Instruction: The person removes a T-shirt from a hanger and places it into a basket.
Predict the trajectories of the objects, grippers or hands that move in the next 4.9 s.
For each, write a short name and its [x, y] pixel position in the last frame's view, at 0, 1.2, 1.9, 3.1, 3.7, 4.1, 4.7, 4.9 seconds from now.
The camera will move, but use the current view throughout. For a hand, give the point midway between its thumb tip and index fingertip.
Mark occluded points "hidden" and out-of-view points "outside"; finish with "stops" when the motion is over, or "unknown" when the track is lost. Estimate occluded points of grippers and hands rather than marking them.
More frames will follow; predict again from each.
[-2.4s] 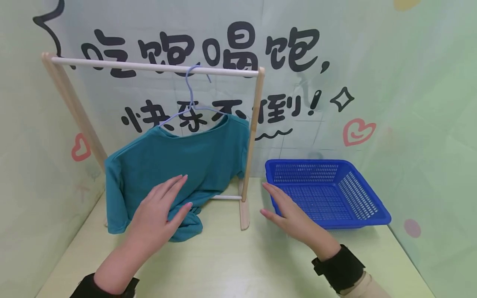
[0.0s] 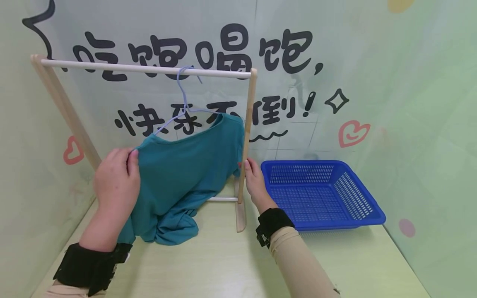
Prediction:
teal T-shirt: [177, 175] [176, 171] [175, 173] [175, 187] [171, 195] [168, 202] [154, 209] [156, 213]
light blue wire hanger: [186, 113] [179, 104] [175, 106] [178, 129] [175, 141] [163, 150] [149, 162] [154, 169]
left hand: [138, 151] [127, 148] [125, 153] [129, 173] [126, 183] [112, 193] [87, 204] [90, 204]
right hand: [241, 159] [241, 159] [241, 158] [241, 158] [247, 163] [251, 169] stops

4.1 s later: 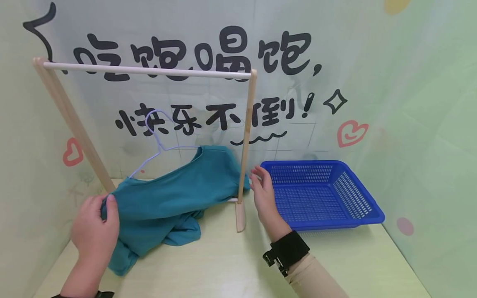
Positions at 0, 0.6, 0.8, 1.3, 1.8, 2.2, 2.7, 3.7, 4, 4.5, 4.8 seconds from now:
teal T-shirt: [168, 203] [154, 210] [157, 214] [190, 228] [202, 236] [215, 246] [216, 250] [211, 243] [211, 242] [214, 239] [214, 238]
light blue wire hanger: [163, 151] [150, 164] [155, 170] [177, 182] [205, 190] [234, 205] [245, 218] [260, 215] [266, 215] [269, 215] [270, 214]
left hand: [113, 195] [89, 205] [92, 206] [110, 207] [139, 210] [163, 216] [178, 221] [164, 214] [161, 214] [156, 209] [156, 208]
right hand: [251, 170] [252, 172] [253, 171] [254, 181] [257, 199] [244, 209] [240, 214] [258, 212] [264, 211] [269, 212] [270, 210]

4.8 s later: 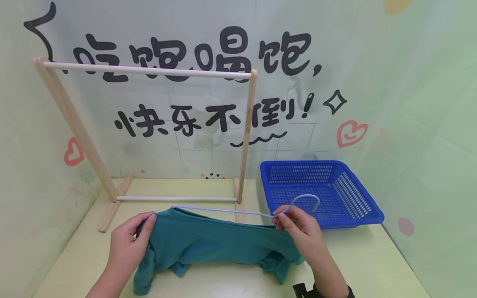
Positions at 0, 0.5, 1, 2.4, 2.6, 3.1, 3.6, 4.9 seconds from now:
teal T-shirt: [216, 242] [216, 241] [214, 244] [220, 253] [220, 253] [221, 252] [222, 250] [228, 244]
light blue wire hanger: [273, 217] [272, 212] [269, 215] [241, 221] [238, 218] [230, 212] [217, 206] [195, 197]
left hand: [156, 212] [156, 211] [160, 214] [185, 231] [183, 228] [174, 225] [159, 222] [140, 217]
right hand: [273, 212] [277, 208] [268, 211] [253, 217] [255, 217] [263, 215] [271, 213] [289, 207]

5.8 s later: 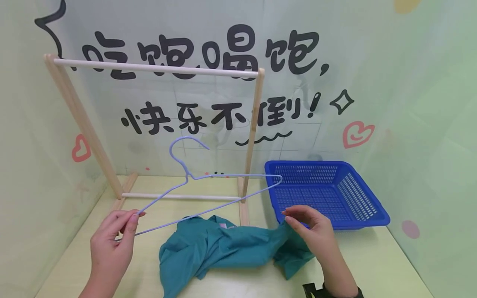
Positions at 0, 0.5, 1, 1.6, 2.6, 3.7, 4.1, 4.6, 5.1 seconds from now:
light blue wire hanger: [191, 182] [186, 181] [157, 161] [158, 141] [168, 143] [196, 109] [200, 116] stops
left hand: [141, 213] [138, 213] [109, 205] [115, 187] [126, 185] [155, 143] [158, 148] [160, 148] [169, 159]
right hand: [282, 211] [279, 212] [268, 199] [253, 158] [251, 130] stops

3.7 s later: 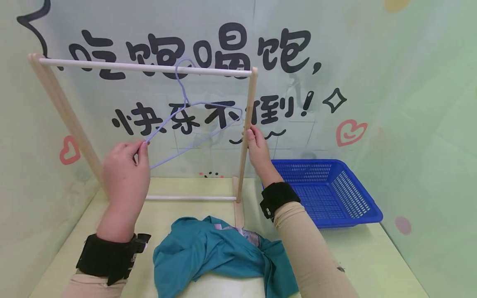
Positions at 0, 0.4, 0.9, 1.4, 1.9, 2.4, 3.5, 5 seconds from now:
left hand: [146, 142] [149, 147] [151, 147] [160, 158] [186, 211] [186, 241] [195, 248] [225, 252]
right hand: [244, 128] [244, 128] [245, 129] [245, 128] [251, 150] [251, 232] [254, 246] [231, 238]

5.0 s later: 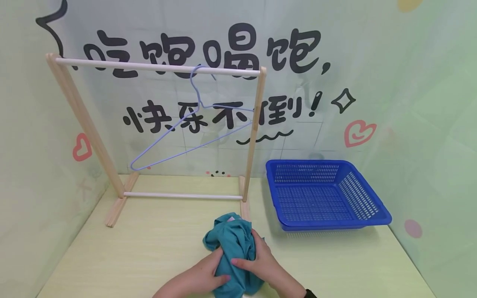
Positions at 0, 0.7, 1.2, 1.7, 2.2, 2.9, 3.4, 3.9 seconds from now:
teal T-shirt: [234, 250] [241, 246] [254, 236] [275, 220] [302, 192] [335, 172] [316, 174] [311, 178]
left hand: [231, 250] [238, 252] [221, 239] [201, 228] [197, 227] [197, 225] unknown
right hand: [238, 237] [247, 230] [259, 221] [280, 209] [308, 186] [339, 169] [321, 171] [314, 173]

